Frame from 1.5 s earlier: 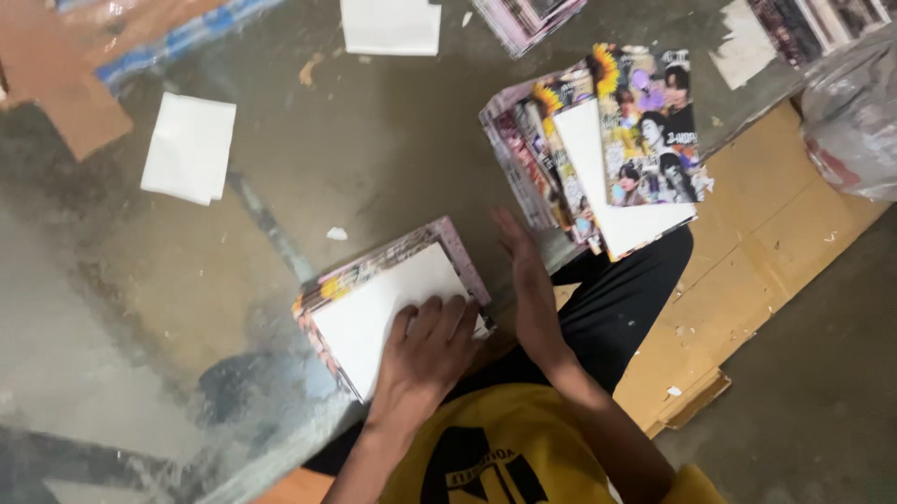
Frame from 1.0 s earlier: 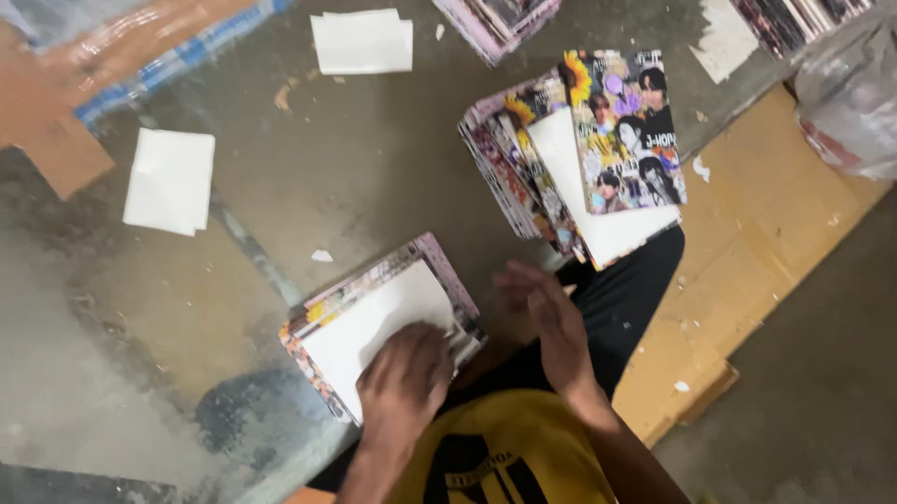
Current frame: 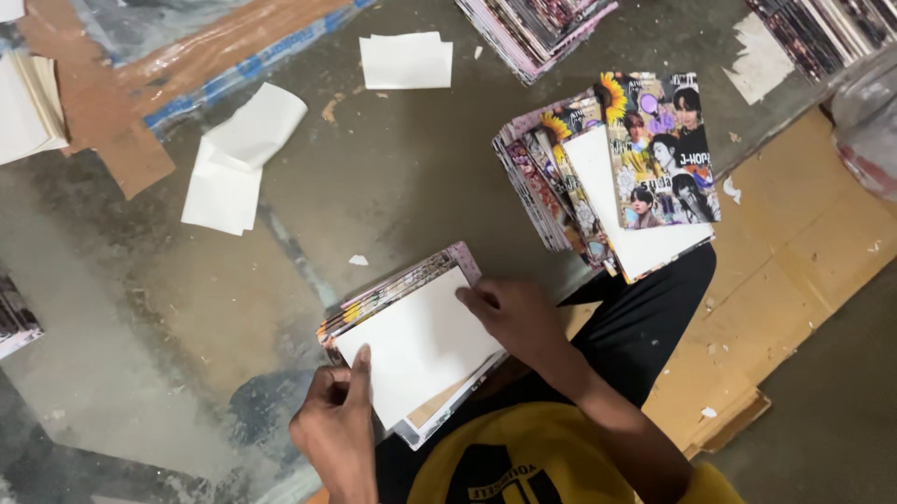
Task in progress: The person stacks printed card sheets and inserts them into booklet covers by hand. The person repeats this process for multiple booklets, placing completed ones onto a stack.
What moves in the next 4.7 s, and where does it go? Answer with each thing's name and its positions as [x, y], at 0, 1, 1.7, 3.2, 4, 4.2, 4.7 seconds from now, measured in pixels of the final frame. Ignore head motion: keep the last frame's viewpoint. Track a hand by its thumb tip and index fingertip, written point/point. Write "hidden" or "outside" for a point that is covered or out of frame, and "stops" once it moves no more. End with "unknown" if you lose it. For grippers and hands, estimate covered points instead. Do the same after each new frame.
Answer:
white paper sheet: [418, 346] [422, 341] [410, 343] [419, 345] [453, 330] [682, 159] [627, 161]
printed collage cover board: [415, 340] [415, 340] [415, 340] [422, 347] [456, 333] [688, 162] [627, 161]
white paper sheet: [261, 125] [261, 125] [261, 125] [261, 125] [261, 125] [273, 149] [299, 167]
left hand: [362, 356]/[357, 382] [360, 358]/[354, 391] [390, 359]/[358, 316] [372, 371]/[340, 328] [348, 335]/[332, 302] [319, 218]/[281, 179] [275, 208]/[268, 202]
right hand: [463, 292]/[487, 306] [454, 292]/[491, 309] [415, 357]/[397, 297] [530, 311]/[514, 325] [540, 304]/[542, 262] [764, 221]/[805, 192] [595, 302]/[598, 270]

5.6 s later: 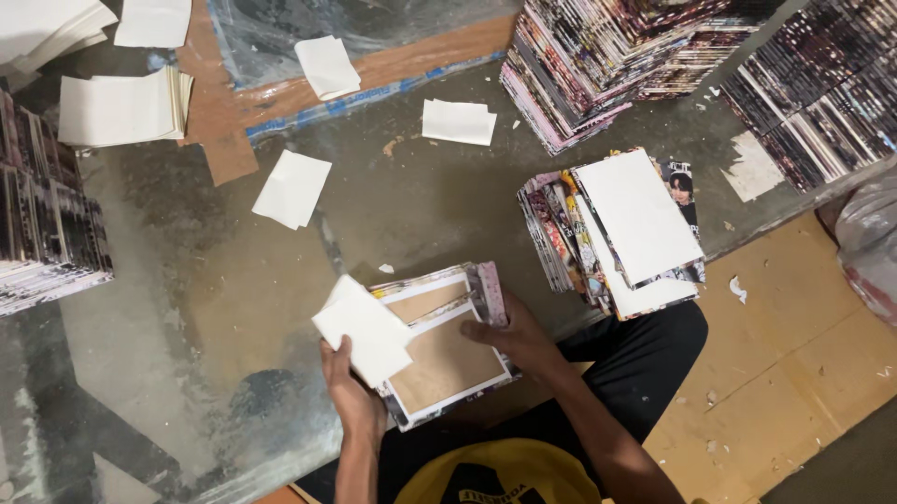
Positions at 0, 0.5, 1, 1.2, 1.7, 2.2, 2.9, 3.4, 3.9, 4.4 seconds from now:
stack of printed cover boards: [442, 344] [426, 334] [429, 365] [426, 357] [428, 333] [437, 325] stops
white paper sheet: [362, 329] [347, 350] [330, 392] [337, 385] [284, 349] [440, 327] [481, 374] [438, 323] [443, 323] [447, 316]
printed collage cover board: [446, 364] [436, 359] [435, 352] [435, 350] [435, 345] [436, 323] stops
left hand: [346, 337]/[344, 316] [332, 365]/[324, 336] [333, 384]/[328, 355] [332, 378]/[309, 342] [306, 359]/[275, 343] [425, 368]/[421, 354] [452, 379]/[457, 381] [393, 366]/[388, 385] [406, 347]/[392, 338] [416, 354]/[399, 310]
right hand: [466, 325]/[467, 287] [470, 354]/[473, 309] [465, 385]/[484, 323] [462, 384]/[473, 307] [472, 331]/[476, 285] [464, 350]/[478, 352] [476, 382]/[471, 376] [499, 339]/[511, 356] [499, 338]/[526, 353] [428, 333]/[438, 281]

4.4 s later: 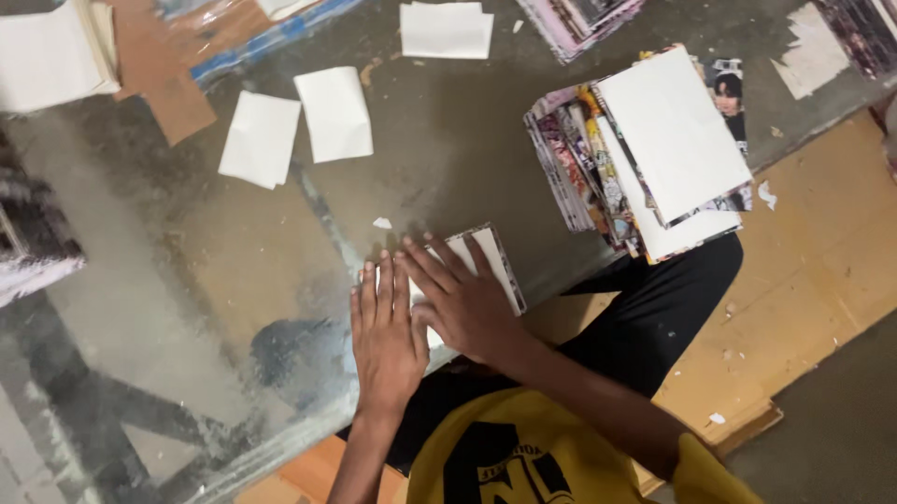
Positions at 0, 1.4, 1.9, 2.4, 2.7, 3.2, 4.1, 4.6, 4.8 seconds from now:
white paper sheet: [259, 139] [448, 262] [438, 296] [436, 302] [444, 299] [431, 306] [681, 164] stops
printed collage cover board: hidden [435, 301] [435, 301] [435, 301] [435, 301] [440, 306] [681, 164] stops
white paper sheet: [334, 113] [334, 113] [334, 113] [334, 113] [334, 113] [334, 113] [435, 114] [460, 318] [437, 319]
left hand: [420, 313]/[398, 267] [436, 291]/[428, 269] [401, 314]/[387, 343] [392, 317]/[370, 338] [465, 306]/[449, 260] [407, 338]/[348, 298] [396, 154]/[390, 141] [431, 304]/[425, 310] [413, 317]/[410, 326]
right hand: [431, 294]/[439, 236] [481, 279]/[497, 280] [499, 294]/[507, 315] [494, 300]/[529, 323] [496, 300]/[526, 310] [469, 280]/[492, 225] [677, 257]/[675, 238] [478, 314]/[465, 288] [469, 297]/[461, 285]

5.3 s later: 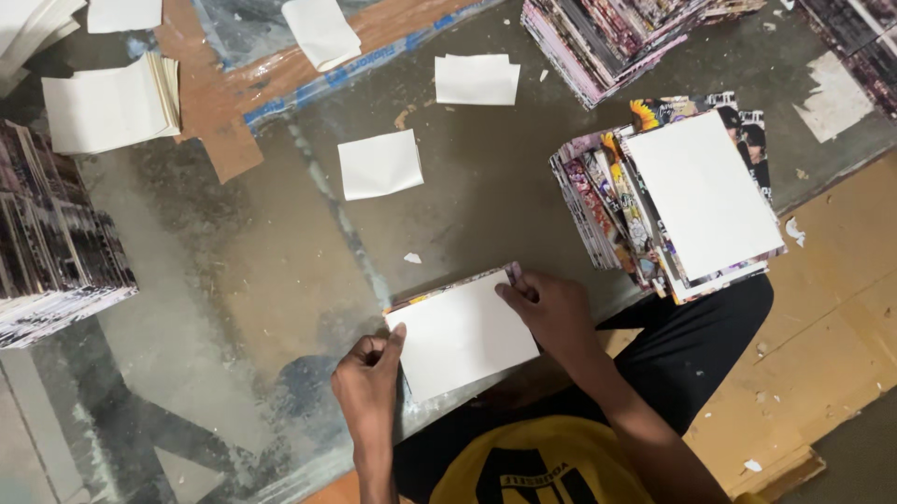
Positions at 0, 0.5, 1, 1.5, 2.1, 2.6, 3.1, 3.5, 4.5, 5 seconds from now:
printed collage cover board: [460, 332] [460, 332] [460, 332] [460, 332] [460, 332] [444, 340] [720, 209] [733, 191] stops
white paper sheet: [380, 165] [380, 165] [380, 165] [380, 165] [380, 165] [380, 165] [377, 145] [472, 253] [471, 325] [462, 331]
left hand: [399, 329]/[394, 355] [398, 327]/[394, 356] [396, 326]/[396, 361] [463, 313]/[433, 275] [435, 344]/[407, 301] [407, 359]/[375, 316] [391, 162]/[379, 135] [468, 257]/[454, 244] [434, 354]/[429, 361] [410, 358]/[408, 382]
right hand: [499, 285]/[523, 297] [503, 280]/[525, 293] [501, 285]/[524, 296] [500, 291]/[539, 293] [460, 348]/[452, 293] [508, 332]/[525, 269] [784, 300]/[767, 250] [576, 310]/[591, 286] [524, 323]/[534, 318] [526, 323]/[538, 317]

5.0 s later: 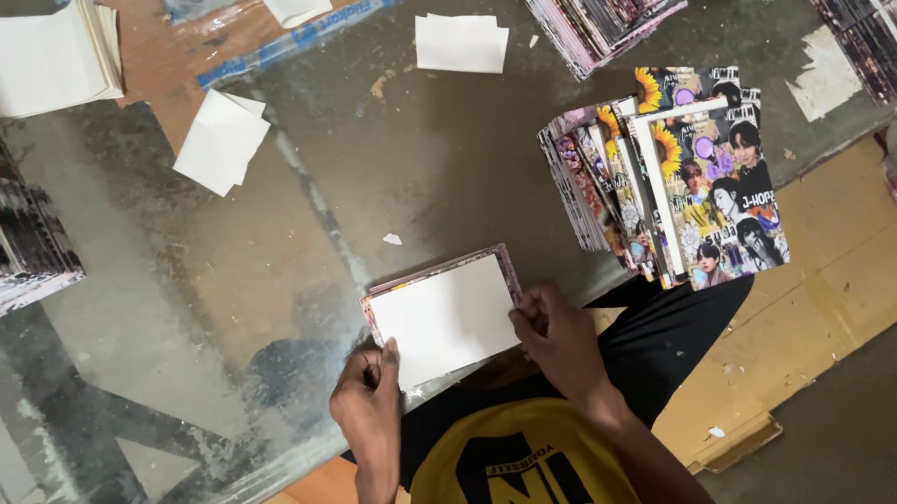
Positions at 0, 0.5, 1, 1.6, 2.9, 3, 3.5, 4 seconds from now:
white paper sheet: [444, 319] [444, 318] [447, 315] [452, 311] [696, 194] stops
printed collage cover board: [443, 318] [443, 318] [443, 318] [443, 318] [695, 194] stops
white paper sheet: [221, 141] [221, 141] [221, 141] [221, 141] [289, 161] [367, 204] [467, 332] [439, 319]
left hand: [389, 346]/[386, 371] [387, 344]/[385, 370] [388, 313]/[375, 305] [414, 326]/[394, 280] [298, 149]/[261, 126] [350, 192]/[324, 170] [439, 333]/[438, 323] [390, 349]/[380, 370]
right hand: [511, 314]/[523, 308] [513, 315]/[523, 315] [511, 311]/[532, 314] [422, 312]/[425, 261] [683, 280]/[710, 244] [579, 287]/[577, 246] [473, 340]/[468, 321] [496, 318]/[514, 336]

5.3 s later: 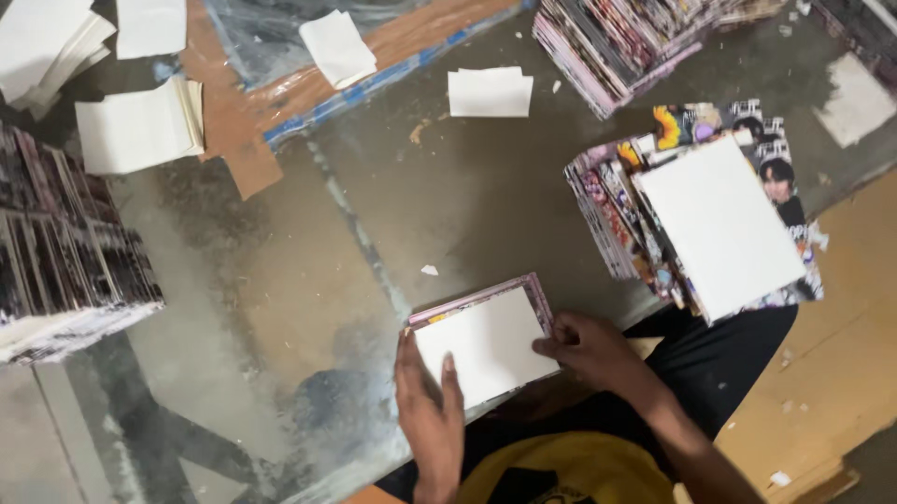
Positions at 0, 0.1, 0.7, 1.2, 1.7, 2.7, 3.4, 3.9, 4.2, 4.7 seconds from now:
white paper sheet: [485, 347] [476, 358] [471, 365] [470, 369] [498, 380] [500, 366] [486, 342] [507, 351] [613, 322] hidden
printed collage cover board: [484, 344] [484, 344] [484, 344] [484, 344] [484, 344] [484, 344] [484, 344] [505, 353] [605, 322] [758, 243]
white paper sheet: hidden hidden hidden [404, 135] [404, 135] [404, 135] [404, 135] [404, 135] [404, 135] [464, 154]
left hand: [446, 366]/[406, 339] [436, 363]/[401, 343] [419, 356]/[406, 350] [434, 374]/[429, 363] [436, 371]/[435, 377] [435, 366]/[430, 390] [468, 363]/[437, 321] [501, 394]/[428, 337] [458, 293]/[433, 239] [459, 178]/[446, 162]
right hand: [537, 347]/[567, 354] [533, 349]/[563, 354] [536, 346]/[565, 349] [527, 345]/[548, 320] [554, 333]/[559, 335] [544, 325]/[563, 338] [471, 376]/[462, 323] [532, 355]/[558, 289] [659, 319]/[662, 287] [698, 249]/[722, 222]

